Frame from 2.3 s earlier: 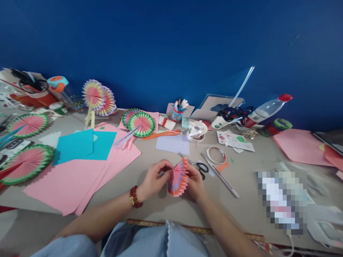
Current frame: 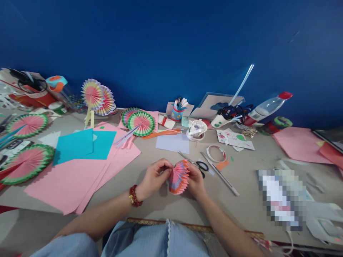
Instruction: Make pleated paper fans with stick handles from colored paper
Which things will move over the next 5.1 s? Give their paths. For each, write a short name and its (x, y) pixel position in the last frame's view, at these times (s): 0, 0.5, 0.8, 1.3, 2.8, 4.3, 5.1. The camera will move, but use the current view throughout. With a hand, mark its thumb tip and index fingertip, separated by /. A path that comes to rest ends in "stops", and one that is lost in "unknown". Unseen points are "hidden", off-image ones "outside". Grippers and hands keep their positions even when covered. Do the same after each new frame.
pink, purple and orange pleated paper fan: (179, 177) (179, 178) (179, 179) (178, 185) (176, 187) (171, 183) (170, 182)
left hand: (171, 169)/(173, 170) (169, 171)/(173, 172) (170, 170)/(173, 172) (170, 174)/(175, 176) (171, 171)/(176, 173) (175, 178)/(173, 182) (174, 180)/(173, 181)
right hand: (178, 171)/(179, 174) (178, 173)/(178, 173) (180, 174)/(176, 174) (180, 174)/(180, 175) (176, 175)/(178, 175) (174, 176)/(179, 182) (176, 179)/(177, 180)

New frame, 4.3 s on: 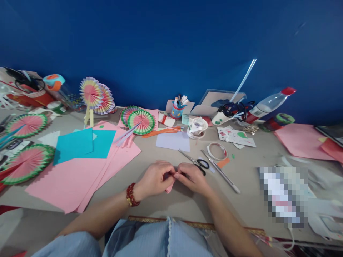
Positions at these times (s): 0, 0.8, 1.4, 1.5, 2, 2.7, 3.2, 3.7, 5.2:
pink, purple and orange pleated paper fan: (171, 181) (170, 180) (177, 170) (175, 170) (170, 174) (174, 173) (175, 175) (175, 175) (171, 167)
left hand: (176, 176)/(174, 180) (174, 178)/(173, 179) (163, 157)/(174, 151) (166, 162)/(173, 148) (180, 183)/(180, 163) (171, 173)/(173, 178) (172, 176)/(175, 181) (172, 177)/(175, 182) (152, 150)/(169, 143)
right hand: (174, 174)/(179, 180) (176, 177)/(178, 179) (188, 169)/(187, 167) (186, 169)/(185, 167) (179, 172)/(178, 171) (176, 176)/(179, 182) (176, 179)/(179, 186) (176, 179)/(181, 188) (181, 171)/(179, 172)

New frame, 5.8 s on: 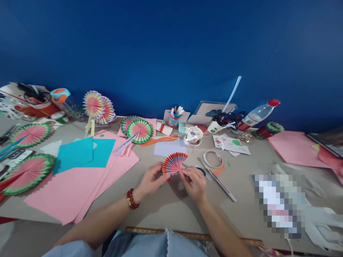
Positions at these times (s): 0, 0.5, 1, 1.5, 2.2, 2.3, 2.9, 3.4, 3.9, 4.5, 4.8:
pink, purple and orange pleated paper fan: (174, 164) (176, 163) (179, 159) (180, 160) (177, 177) (174, 177) (176, 174) (175, 163) stops
left hand: (171, 175)/(173, 175) (164, 170)/(169, 167) (170, 180)/(170, 159) (164, 166)/(167, 170) (173, 181)/(177, 175) (172, 178)/(174, 177) (172, 174)/(174, 174) (170, 175)/(166, 153) (173, 167)/(173, 167) stops
right hand: (181, 172)/(181, 175) (182, 170)/(182, 173) (185, 167)/(184, 169) (186, 168)/(185, 171) (174, 176)/(176, 181) (173, 177)/(175, 182) (176, 174)/(178, 180) (181, 171)/(182, 175) (180, 175)/(179, 176) (177, 174)/(179, 173) (177, 172)/(180, 174)

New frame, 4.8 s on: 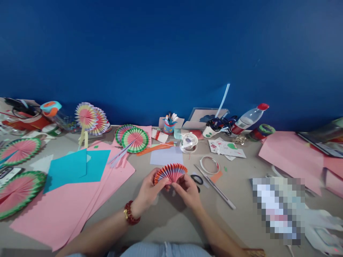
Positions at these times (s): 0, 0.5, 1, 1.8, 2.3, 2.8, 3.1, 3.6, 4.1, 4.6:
pink, purple and orange pleated paper fan: (170, 174) (174, 176) (174, 175) (175, 178) (178, 176) (176, 175) (175, 175) (173, 175) (159, 170) (160, 171)
left hand: (168, 177)/(167, 176) (169, 179)/(169, 177) (169, 182)/(165, 165) (163, 180)/(168, 180) (171, 187)/(174, 188) (172, 184)/(174, 187) (171, 186)/(175, 188) (170, 187)/(172, 190) (159, 173)/(158, 176) (159, 174)/(158, 177)
right hand: (173, 182)/(176, 184) (174, 182)/(174, 185) (174, 180)/(177, 186) (174, 180)/(176, 187) (175, 180)/(177, 189) (176, 184)/(175, 185) (175, 185)/(175, 184) (173, 184)/(173, 185) (206, 154)/(205, 155) (200, 132)/(197, 133)

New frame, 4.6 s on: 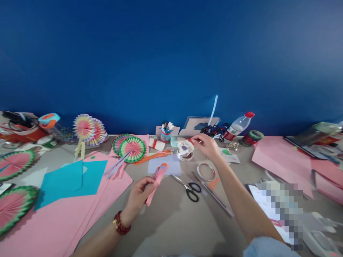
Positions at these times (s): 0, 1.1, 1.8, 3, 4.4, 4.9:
pink, purple and orange pleated paper fan: (158, 179) (151, 174) (147, 171) stops
white card wound with red thread: (157, 144) (154, 142) (156, 122) (171, 195) stops
left hand: (156, 182)/(156, 185) (150, 178)/(150, 179) (148, 176)/(145, 174) (146, 177)/(146, 180) stops
right hand: (194, 139)/(192, 140) (156, 147)/(156, 143) (161, 130)/(158, 123) (183, 195)/(179, 188) (171, 177)/(169, 176) (165, 177)/(165, 178)

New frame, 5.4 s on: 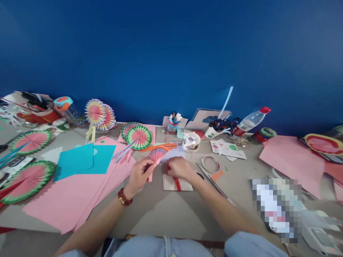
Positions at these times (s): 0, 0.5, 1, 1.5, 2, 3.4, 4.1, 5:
pink, purple and orange pleated paper fan: (155, 157) (153, 155) (150, 153) (149, 153) (149, 153) (161, 155) (170, 159) (167, 165)
white card wound with red thread: (177, 183) (178, 177) (171, 173) (170, 176) (167, 181) (155, 156) stops
left hand: (154, 164)/(154, 167) (152, 161)/(151, 162) (149, 160)/(149, 161) (148, 159)/(148, 160) (147, 159)/(147, 160) (158, 165)/(158, 166) (166, 166)/(166, 169) (167, 165)/(166, 169)
right hand: (169, 170)/(169, 169) (190, 132)/(192, 135) (193, 128)/(197, 132) (176, 178)/(175, 179) (172, 183)/(170, 182) (183, 170)/(187, 173) (180, 166)/(180, 169) (175, 170)/(174, 171)

